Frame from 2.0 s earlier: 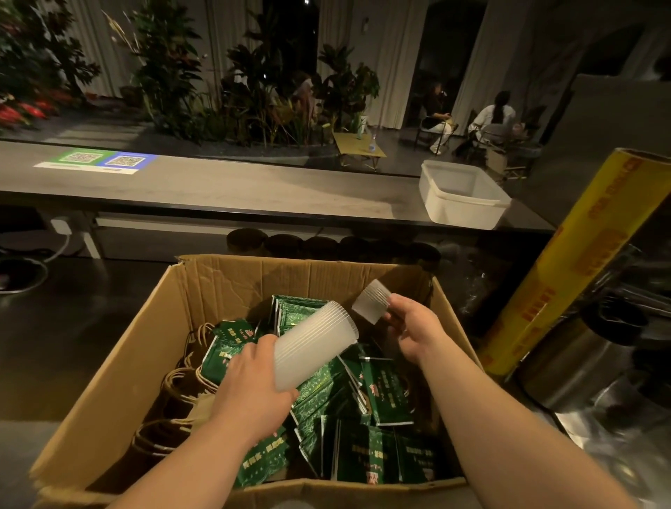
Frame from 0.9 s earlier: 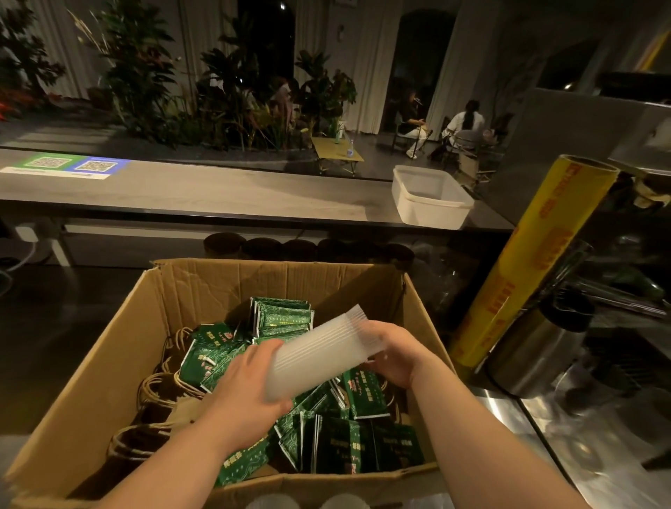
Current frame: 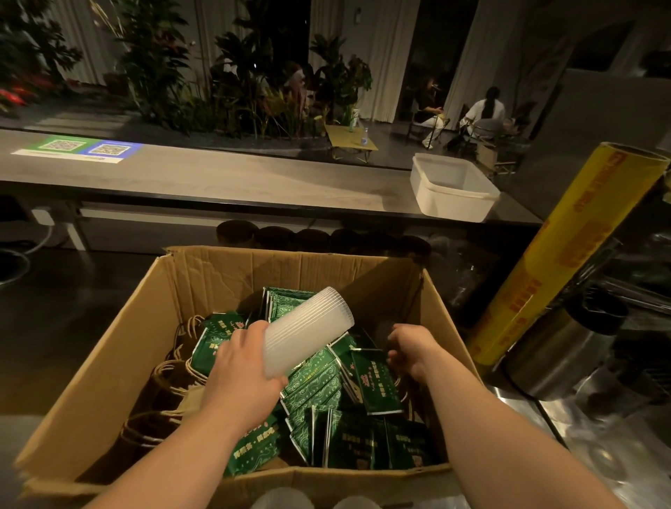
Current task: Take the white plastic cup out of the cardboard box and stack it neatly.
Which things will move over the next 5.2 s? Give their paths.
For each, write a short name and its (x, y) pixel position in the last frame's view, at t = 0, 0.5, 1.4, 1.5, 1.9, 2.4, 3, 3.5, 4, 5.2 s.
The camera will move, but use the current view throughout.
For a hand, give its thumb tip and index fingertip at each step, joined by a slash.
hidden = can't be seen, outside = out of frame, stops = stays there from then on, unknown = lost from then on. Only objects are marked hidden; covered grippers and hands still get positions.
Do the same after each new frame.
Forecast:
stack of ribbed white plastic cups: (304, 333) (305, 336) (310, 338) (301, 330) (299, 326) (307, 327) (337, 322) (355, 368) outside outside
ribbed white plastic cup: (386, 336) (375, 322) (345, 319) hidden hidden hidden hidden hidden hidden hidden
left hand: (285, 370)/(267, 322) (286, 374)/(269, 326) (281, 373)/(271, 322) (275, 367)/(259, 320) (273, 364)/(258, 318) (284, 365)/(267, 318) (297, 375)/(292, 308) (341, 445)/(318, 348) outside outside
right hand: (393, 339)/(389, 327) (392, 308)/(382, 304) (363, 317)/(352, 329) (406, 303)/(393, 300) (378, 338)/(377, 332) (375, 287)/(376, 280) (382, 291)/(385, 262) (342, 365)/(365, 274) outside outside

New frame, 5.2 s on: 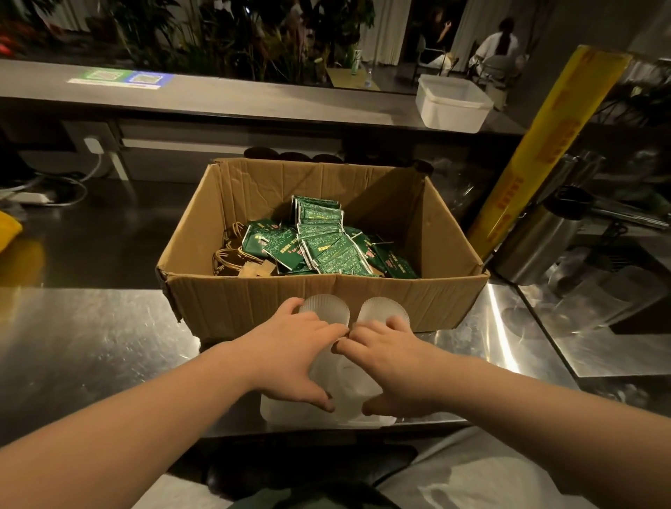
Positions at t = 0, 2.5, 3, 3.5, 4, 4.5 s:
stack of ribbed white plastic cups: (359, 378) (406, 328) (375, 188) (370, 48) (377, 71) (376, 60)
white plastic tub: (325, 407) (365, 379) (356, 247) (357, 103) (375, 108) (373, 94)
stack of ribbed white plastic cups: (325, 313) (359, 238) (350, 97) (318, 19) (362, 23) (364, 21)
stack of ribbed white plastic cups: (383, 314) (449, 251) (430, 141) (412, 70) (401, 23) (397, 19)
stack of ribbed white plastic cups: (309, 378) (308, 319) (299, 156) hidden hidden hidden
left hand: (340, 401)/(347, 332) (291, 230)/(306, 262) unknown

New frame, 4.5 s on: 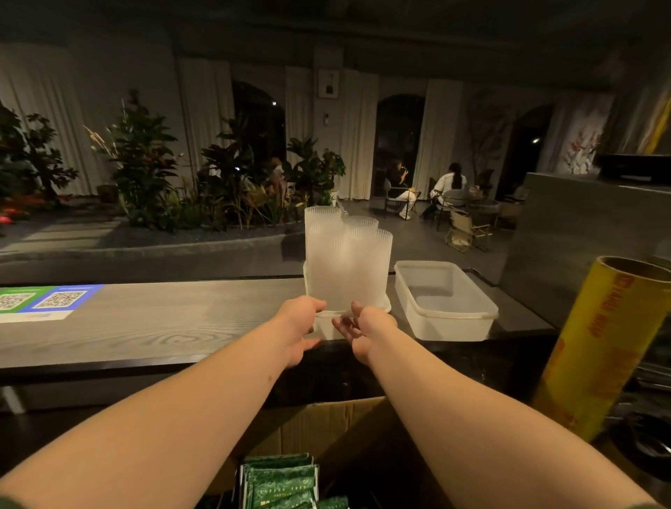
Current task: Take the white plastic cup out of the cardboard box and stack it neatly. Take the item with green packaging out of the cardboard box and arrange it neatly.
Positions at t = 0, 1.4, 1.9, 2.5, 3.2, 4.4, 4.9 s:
white plastic tub: (342, 315) (339, 331) stops
empty white plastic tub: (443, 300) (495, 439) hidden outside outside outside outside
left hand: (324, 307)/(329, 305) (317, 307)/(306, 312) unknown
right hand: (345, 303)/(352, 308) outside unknown

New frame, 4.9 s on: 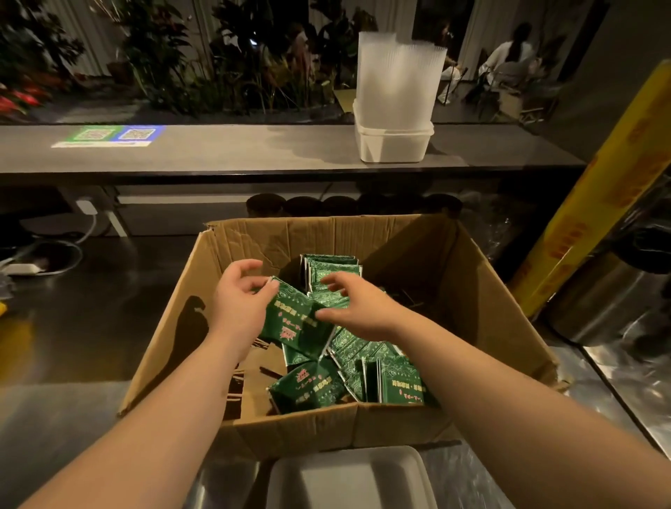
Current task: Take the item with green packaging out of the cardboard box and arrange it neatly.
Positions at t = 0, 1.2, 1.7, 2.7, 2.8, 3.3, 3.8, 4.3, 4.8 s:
bunch of green packets: (296, 318) (252, 290) (255, 300) (264, 311) (261, 310) (275, 314) (279, 316) stops
green packet: (307, 386) (296, 397) (308, 340) (268, 329) (264, 326) hidden hidden hidden hidden
green packet: (402, 382) (402, 382) (402, 382) (402, 382) (402, 382) (398, 388) (379, 337) (281, 306) (277, 311)
left hand: (274, 279)/(262, 262) (255, 275)/(274, 275) (254, 271)/(274, 281) (276, 279)/(298, 296) (270, 284)/(293, 293) (278, 289)/(289, 276) (270, 280)/(298, 290) (285, 288)/(314, 299) (285, 280)/(313, 291)
right hand: (317, 310)/(321, 280) (295, 382)/(282, 366) (322, 321)/(310, 323) (292, 333)/(250, 317) (300, 332)/(252, 305) (404, 382)/(400, 363) (387, 334)/(385, 332) (293, 304)/(305, 309) (450, 371)/(433, 361)

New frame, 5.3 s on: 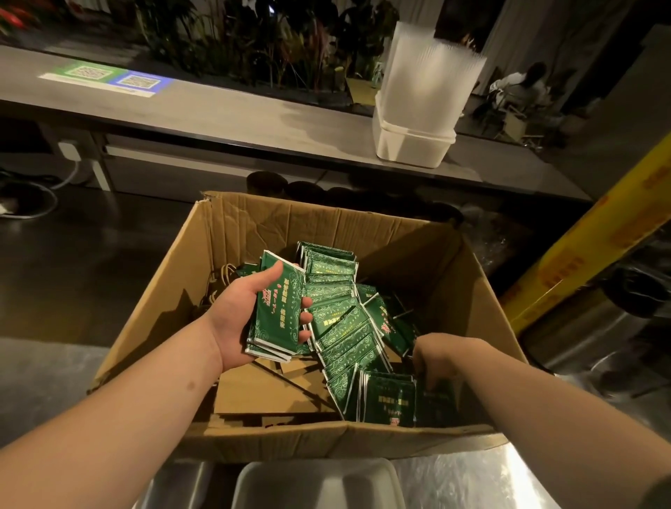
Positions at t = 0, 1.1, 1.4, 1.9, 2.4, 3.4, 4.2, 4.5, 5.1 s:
green packet: (435, 402) (283, 308) (283, 308) (282, 309) hidden hidden hidden hidden hidden
green packet: hidden (435, 408) (435, 408) (434, 399) (359, 330) (281, 307) hidden hidden hidden
green packet: hidden hidden hidden hidden hidden hidden (356, 303) (356, 332) (288, 310)
left hand: (286, 265)/(312, 288) (288, 281)/(310, 265) (288, 277)/(311, 269) (288, 277)/(311, 272) (285, 274)/(308, 266) (285, 271)/(313, 289) (282, 272)/(310, 290) (285, 274)/(302, 296) (292, 284)/(314, 293)
right hand: (429, 385)/(420, 372) (378, 308)/(376, 308) (429, 397)/(420, 382) (428, 374)/(425, 366) (374, 310)/(376, 312) (431, 330)/(434, 324) (372, 291)/(368, 296) (363, 296)/(354, 297) (391, 269)/(389, 261)

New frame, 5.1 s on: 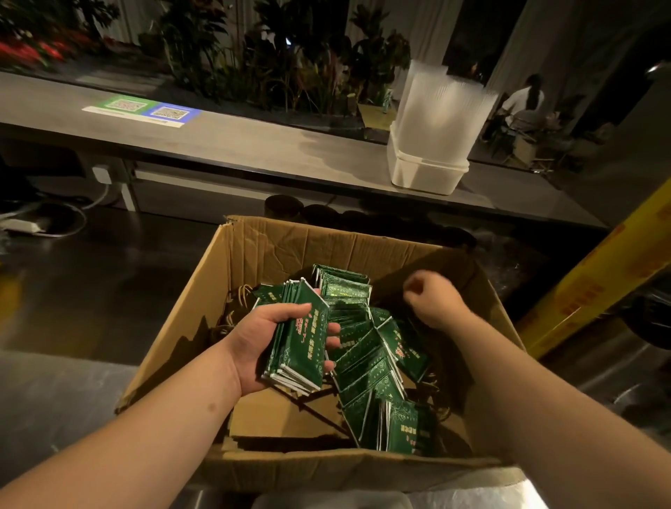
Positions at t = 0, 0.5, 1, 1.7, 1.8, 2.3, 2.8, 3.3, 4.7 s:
bunch of green packets: (298, 336) (297, 331) (296, 333) (290, 326) (286, 324) (282, 320) (290, 318) (291, 329) (296, 336)
green packet: (405, 349) (409, 348) (415, 323) (357, 338) (355, 340) (348, 348) (307, 306) (304, 321) hidden
green packet: hidden hidden hidden hidden hidden hidden (390, 323) (389, 321) (307, 336)
left hand: (312, 308)/(331, 317) (308, 305)/(328, 312) (305, 301)/(325, 314) (298, 295)/(320, 302) (293, 292)/(314, 298) (283, 289)/(309, 296) (293, 288)/(315, 298) (298, 295)/(316, 307) (308, 303)/(323, 321)
right hand: (406, 294)/(404, 285) (413, 351)/(425, 335) (423, 299)/(418, 297) (363, 314)/(357, 313) (358, 323)/(358, 322) (353, 342)/(356, 333) (318, 310)/(314, 304) (409, 329)/(404, 308) (359, 329)/(355, 327)

